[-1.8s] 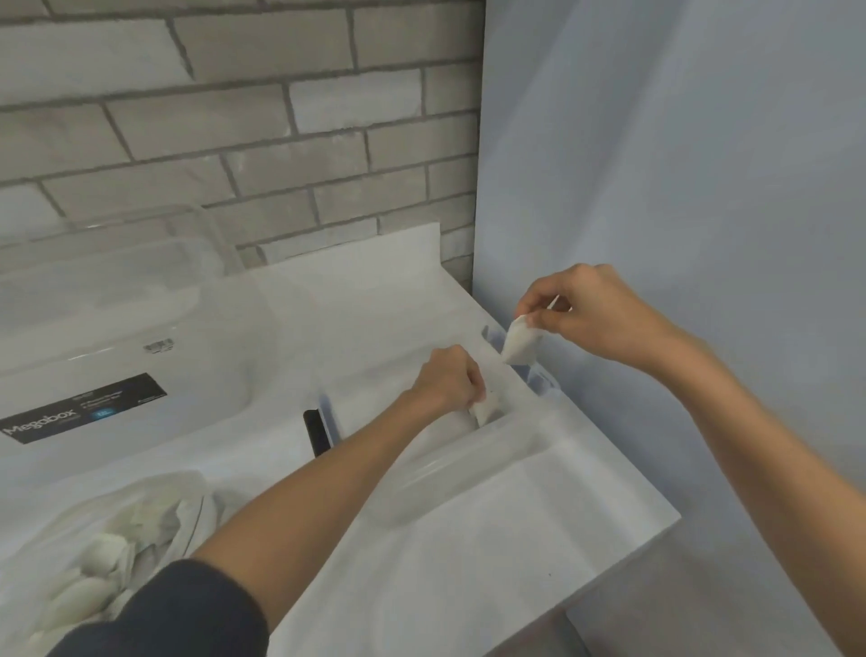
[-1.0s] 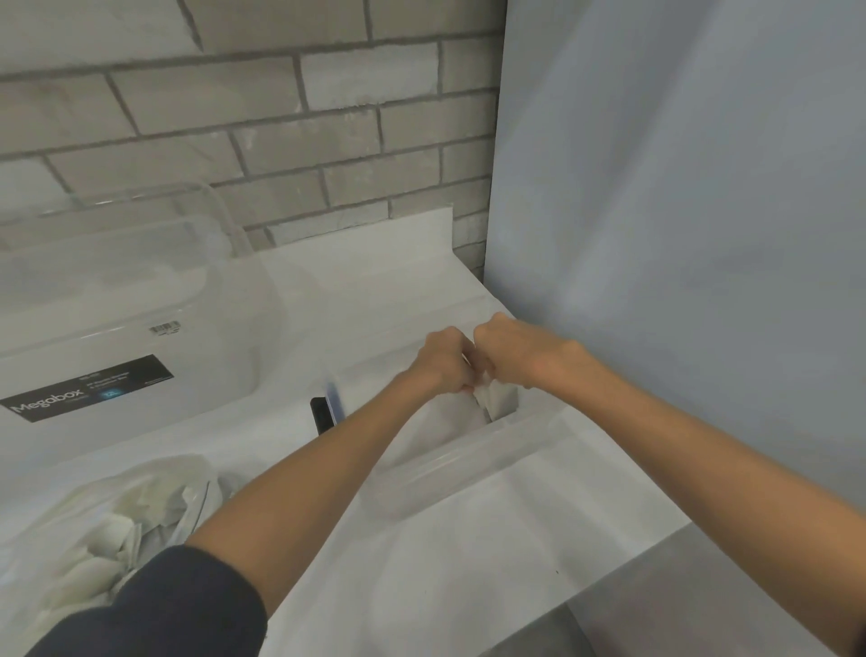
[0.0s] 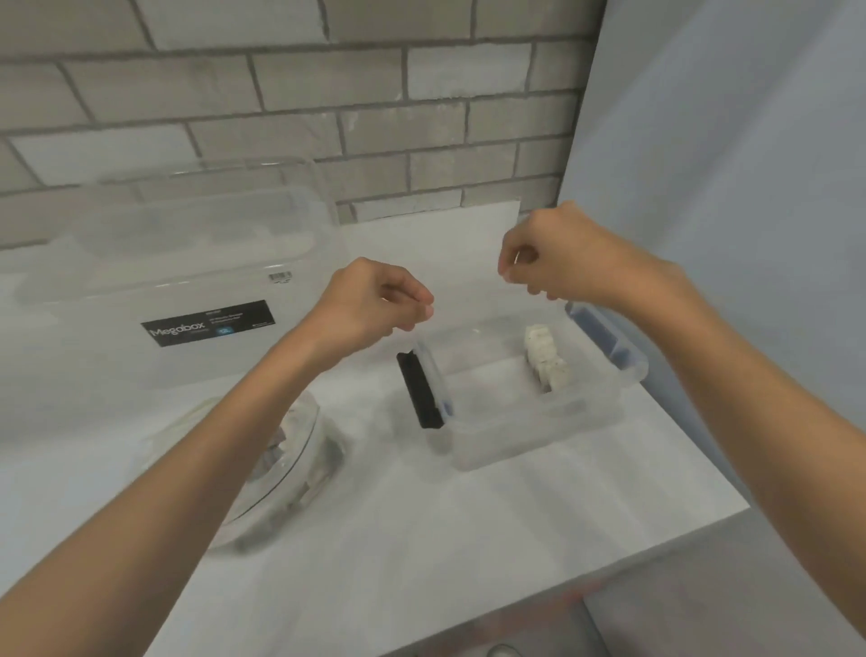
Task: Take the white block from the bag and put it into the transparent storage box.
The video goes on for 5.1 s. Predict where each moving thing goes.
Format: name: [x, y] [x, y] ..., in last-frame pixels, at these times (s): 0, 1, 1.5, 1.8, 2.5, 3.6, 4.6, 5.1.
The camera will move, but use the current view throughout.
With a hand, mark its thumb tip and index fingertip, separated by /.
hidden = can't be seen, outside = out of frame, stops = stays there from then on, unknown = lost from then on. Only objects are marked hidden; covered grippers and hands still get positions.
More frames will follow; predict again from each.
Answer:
white block: hidden hidden [185, 437] [155, 441] [112, 467] [374, 329] [459, 279] [470, 291]
white block: hidden hidden hidden hidden hidden [369, 268] [488, 273] [538, 339]
left hand: [429, 309]/[430, 303] [161, 465]/[185, 436] [172, 408]/[171, 395] [156, 410]/[160, 411] [90, 441]/[98, 433] [365, 290]/[365, 299] [470, 256]/[469, 251] [474, 272]/[474, 272]
right hand: [519, 261]/[510, 276] [238, 440]/[234, 448] [192, 409]/[206, 413] [230, 422]/[224, 431] [244, 421]/[234, 434] [382, 254]/[380, 254] [491, 250]/[486, 245] [579, 358]/[573, 369]

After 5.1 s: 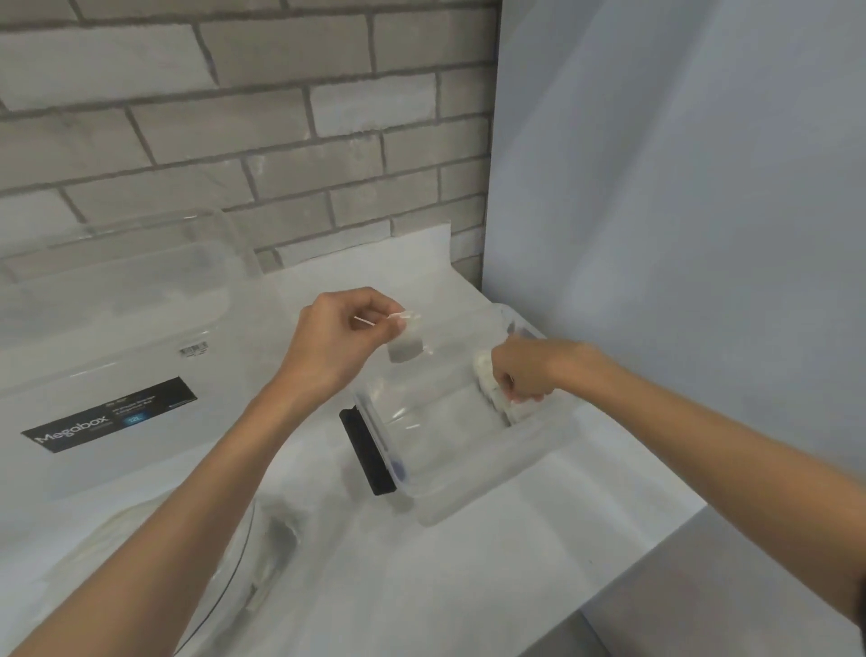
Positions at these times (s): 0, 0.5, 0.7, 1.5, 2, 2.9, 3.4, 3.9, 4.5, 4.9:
white block: [405, 339] [480, 380] [515, 394] hidden hidden hidden hidden hidden hidden hidden
white block: hidden hidden hidden hidden hidden hidden [106, 587] [68, 497] [75, 510] [222, 406]
white block: hidden hidden hidden hidden hidden hidden hidden hidden [148, 512] [264, 445]
left hand: [406, 318]/[406, 318] [467, 361]/[466, 363] [505, 382]/[506, 381] [517, 408]/[514, 411] [486, 349]/[474, 351] [86, 602]/[98, 597] [73, 603]/[82, 578] [39, 539]/[25, 539] [30, 487]/[41, 488] [202, 369]/[206, 377]
right hand: [528, 382]/[525, 395] [518, 351]/[510, 356] [533, 322]/[528, 327] [559, 337]/[553, 344] [519, 330]/[519, 340] [164, 548]/[145, 567] [132, 569]/[128, 573] [106, 501]/[111, 491] [178, 479]/[133, 469] [263, 408]/[257, 416]

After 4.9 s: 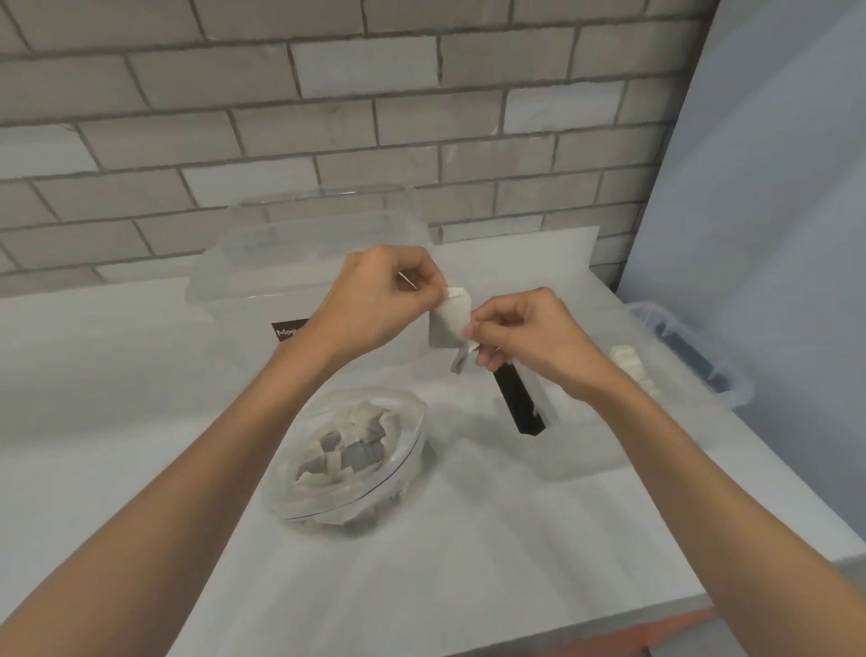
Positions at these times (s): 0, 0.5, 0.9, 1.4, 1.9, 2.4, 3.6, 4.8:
white block: [449, 317] [604, 320] [611, 365] [614, 367] [609, 362] [634, 356] hidden hidden
white block: [463, 358] [652, 314] [683, 317] [674, 326] [676, 325] [659, 307] [605, 371] [598, 372]
left hand: [442, 287]/[444, 293] [604, 303]/[605, 306] [599, 351]/[600, 353] [591, 348]/[600, 339] [607, 331]/[593, 328] [656, 319]/[653, 317] [567, 299]/[569, 293] [376, 387]/[382, 384]
right hand: [467, 330]/[463, 335] [663, 301]/[653, 286] [697, 308]/[686, 302] [689, 319]/[679, 311] [694, 321]/[684, 306] [687, 263]/[661, 256] [617, 339]/[602, 346] [396, 354]/[385, 359]

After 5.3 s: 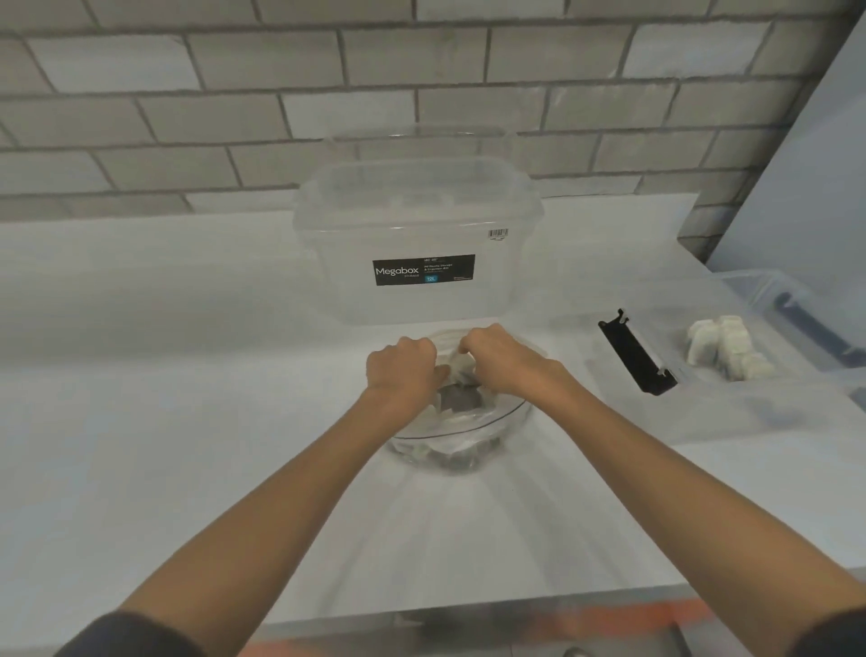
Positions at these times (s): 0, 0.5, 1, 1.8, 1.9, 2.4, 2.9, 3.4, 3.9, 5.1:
white block: hidden hidden hidden [445, 339] [444, 340] [434, 330] [401, 358] [424, 352] [436, 316] [702, 279]
white block: hidden hidden hidden hidden hidden hidden hidden [452, 308] [462, 300] [740, 272]
left hand: [443, 361]/[417, 358] [427, 369]/[439, 362] [444, 350]/[449, 349] [440, 315]/[439, 318] [440, 315]/[438, 318] [431, 308]/[426, 303] [386, 339]/[397, 338] [438, 341]/[430, 333] [460, 293]/[453, 292] [710, 258]/[715, 259]
right hand: [483, 364]/[467, 353] [496, 360]/[468, 348] [502, 362]/[484, 347] [461, 346]/[461, 348] [454, 336]/[452, 332] [431, 300]/[432, 304] [472, 352]/[461, 353] [464, 309]/[469, 314] [482, 294]/[477, 286] [755, 256]/[748, 249]

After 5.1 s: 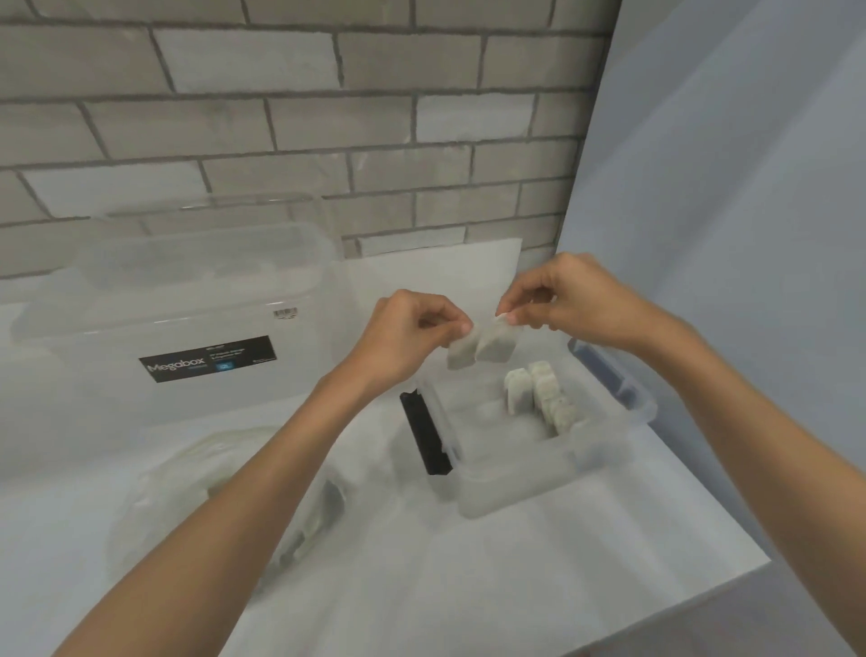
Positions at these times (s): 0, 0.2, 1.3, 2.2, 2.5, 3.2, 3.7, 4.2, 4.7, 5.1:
white block: [463, 351] [470, 340] [533, 403] [529, 402] [525, 405] [524, 394] stops
white block: [497, 340] [523, 387] hidden hidden hidden hidden hidden hidden hidden hidden
white block: hidden hidden hidden hidden hidden hidden hidden hidden [179, 528] [161, 475]
white block: hidden hidden hidden hidden hidden hidden hidden hidden [205, 540] [175, 503]
left hand: [468, 328]/[473, 329] [469, 323]/[469, 305] [523, 391]/[528, 390] [521, 398]/[523, 392] [518, 400]/[513, 388] [515, 380]/[503, 367] [233, 462]/[235, 451] [161, 567]/[174, 533] [156, 584]/[168, 531] [149, 518]/[149, 500]
right hand: [507, 323]/[499, 317] [527, 362]/[517, 367] [560, 336]/[544, 341] [565, 332]/[550, 341] [567, 335]/[554, 343] [544, 332]/[533, 340] [273, 438]/[257, 420] [194, 555]/[179, 552] [193, 515]/[198, 525] [186, 478]/[176, 467]

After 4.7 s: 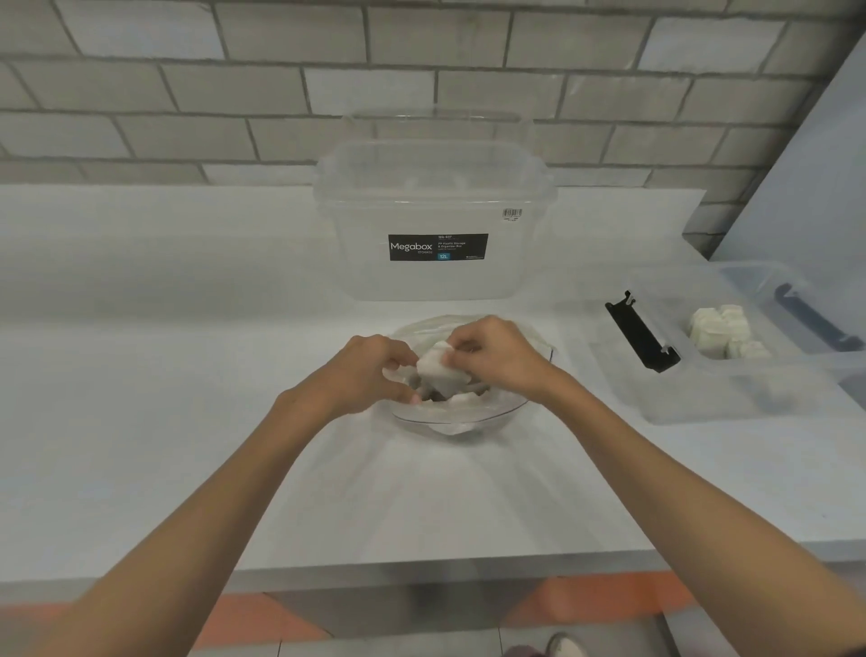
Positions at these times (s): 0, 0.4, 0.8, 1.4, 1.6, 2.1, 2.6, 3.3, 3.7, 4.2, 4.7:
white block: [436, 363] [447, 312] [433, 294] [609, 235] [697, 224] [740, 239] [736, 239] [772, 280] [752, 338] [737, 345] [775, 330]
white block: [451, 378] [453, 337] [474, 316] [660, 242] [713, 242] [754, 263] [717, 339] [752, 332] hidden hidden hidden
left hand: [419, 398]/[419, 367] [445, 339]/[440, 328] [435, 322]/[433, 314] [606, 252]/[598, 255] [692, 235]/[689, 246] [736, 255]/[724, 256] [713, 248]/[714, 265] [758, 291]/[747, 285] [741, 336]/[739, 330] [723, 338]/[710, 315] [683, 252]/[680, 248]
right hand: [447, 356]/[449, 365] [459, 321]/[453, 310] [483, 318]/[469, 296] [670, 242]/[655, 210] [725, 240]/[712, 215] [764, 246]/[758, 243] [735, 321]/[720, 326] [760, 280]/[756, 275] [799, 295]/[789, 290] [818, 295]/[805, 293] [714, 269]/[702, 268]

